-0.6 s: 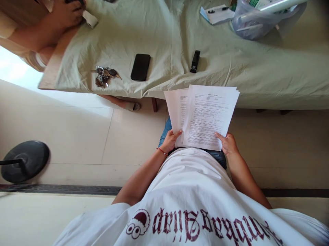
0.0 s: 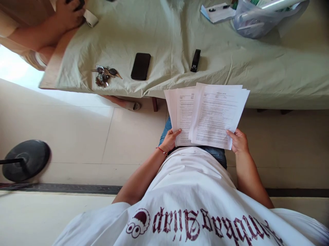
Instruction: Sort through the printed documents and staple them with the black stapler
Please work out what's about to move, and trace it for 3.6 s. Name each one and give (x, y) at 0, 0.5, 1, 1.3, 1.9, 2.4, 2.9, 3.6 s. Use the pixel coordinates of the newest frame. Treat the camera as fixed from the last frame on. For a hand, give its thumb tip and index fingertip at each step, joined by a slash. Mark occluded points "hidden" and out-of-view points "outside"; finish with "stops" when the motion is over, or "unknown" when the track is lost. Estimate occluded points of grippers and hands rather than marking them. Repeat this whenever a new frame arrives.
right hand: (225, 131)/(227, 128) (229, 130)/(231, 127) (224, 131)/(225, 128) (219, 131)/(219, 129) (220, 131)/(220, 130) (228, 131)/(229, 128) stops

